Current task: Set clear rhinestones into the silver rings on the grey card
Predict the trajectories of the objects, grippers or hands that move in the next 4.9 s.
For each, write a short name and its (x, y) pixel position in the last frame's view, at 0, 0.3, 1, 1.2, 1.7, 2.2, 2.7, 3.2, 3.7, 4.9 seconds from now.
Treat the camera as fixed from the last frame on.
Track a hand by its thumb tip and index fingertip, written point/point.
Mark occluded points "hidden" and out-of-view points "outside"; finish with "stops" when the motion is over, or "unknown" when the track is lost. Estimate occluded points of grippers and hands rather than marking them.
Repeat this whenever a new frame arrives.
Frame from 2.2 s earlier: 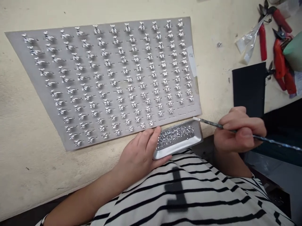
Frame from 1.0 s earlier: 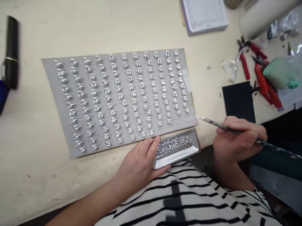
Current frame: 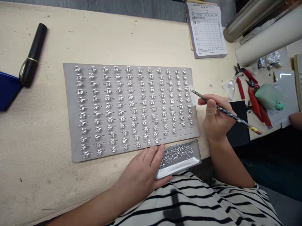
patterned rhinestone picker stick: (226, 112) (225, 112) (225, 112) (225, 112) (219, 112) (220, 113) (222, 114) (220, 113) (223, 114) (244, 131)
right hand: (209, 101)/(204, 96) (209, 101)/(203, 97) (209, 102)/(203, 98) (210, 102)/(203, 97) (206, 103)/(198, 99) (208, 103)/(200, 99) (209, 103)/(200, 101) (208, 104)/(199, 100) (210, 104)/(201, 101) (244, 126)/(222, 122)

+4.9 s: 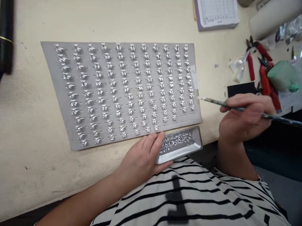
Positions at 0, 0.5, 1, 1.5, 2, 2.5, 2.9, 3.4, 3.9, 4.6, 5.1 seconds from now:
patterned rhinestone picker stick: (252, 113) (246, 151) (245, 150) (251, 97) (227, 104) (219, 97) (219, 97) (219, 99) (218, 97) (247, 122) (242, 154)
right hand: (253, 106)/(227, 105) (232, 142)/(220, 144) (236, 143)/(221, 144) (219, 90)/(214, 82) (199, 93)/(198, 86) (197, 90)/(195, 80) (197, 90)/(195, 81) (197, 91)/(194, 82) (198, 90)/(194, 81) (237, 119)/(225, 115) (215, 146)/(212, 146)

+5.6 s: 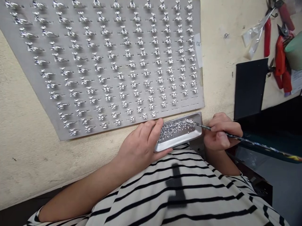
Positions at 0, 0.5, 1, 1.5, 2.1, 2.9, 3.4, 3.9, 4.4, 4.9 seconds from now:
patterned rhinestone picker stick: (245, 140) (246, 143) (244, 144) outside (257, 43) (254, 45) (255, 46) (257, 44) (257, 136) (245, 142)
right hand: (218, 131)/(212, 132) (218, 133)/(213, 133) (216, 133)/(210, 135) (272, 86)/(261, 79) (225, 38)/(220, 32) (223, 39)/(217, 33) (226, 38)/(217, 34) (227, 37)/(218, 38) (237, 128)/(228, 128) (218, 134)/(212, 134)

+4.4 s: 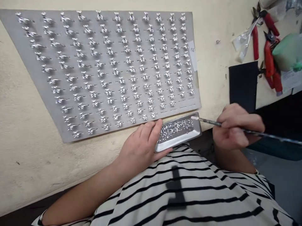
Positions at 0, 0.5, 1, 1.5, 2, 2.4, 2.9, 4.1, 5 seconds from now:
patterned rhinestone picker stick: (249, 131) (240, 138) (248, 128) (247, 75) (236, 74) (231, 77) (224, 77) (231, 76) (234, 76)
right hand: (231, 125)/(223, 126) (214, 132)/(209, 133) (232, 123)/(228, 119) (209, 64)/(203, 56) (201, 68)/(197, 57) (203, 67)/(194, 60) (199, 67)/(188, 63) (204, 65)/(194, 64) (206, 65)/(195, 64)

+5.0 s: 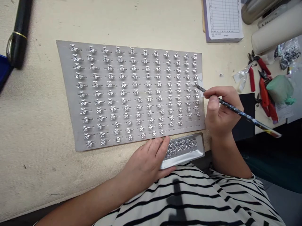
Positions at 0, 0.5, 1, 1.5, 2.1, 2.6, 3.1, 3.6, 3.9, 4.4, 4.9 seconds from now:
patterned rhinestone picker stick: (237, 110) (238, 112) (236, 110) (243, 148) (239, 165) (239, 165) (240, 164) (245, 170) (242, 170) (238, 168) (237, 167)
right hand: (213, 97)/(204, 95) (212, 97)/(204, 96) (212, 97)/(203, 95) (238, 144)/(224, 145) (215, 152)/(207, 153) (218, 154)/(209, 154) (220, 154)/(212, 153) (227, 158)/(217, 155) (221, 158)/(213, 157) (217, 157)/(208, 156) (216, 155)/(208, 155)

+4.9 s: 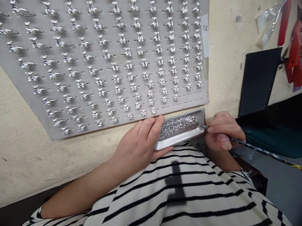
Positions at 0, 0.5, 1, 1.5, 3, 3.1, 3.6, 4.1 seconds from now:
patterned rhinestone picker stick: (245, 144) (251, 140) (263, 64) (264, 62) (256, 58) (255, 59) (255, 59) (246, 120)
right hand: (220, 132)/(210, 133) (241, 136)/(222, 132) (226, 64)/(221, 59) (218, 59)/(213, 52) (215, 55)/(209, 48) (214, 56)/(208, 50) (214, 57)/(209, 50) (246, 114)/(230, 120)

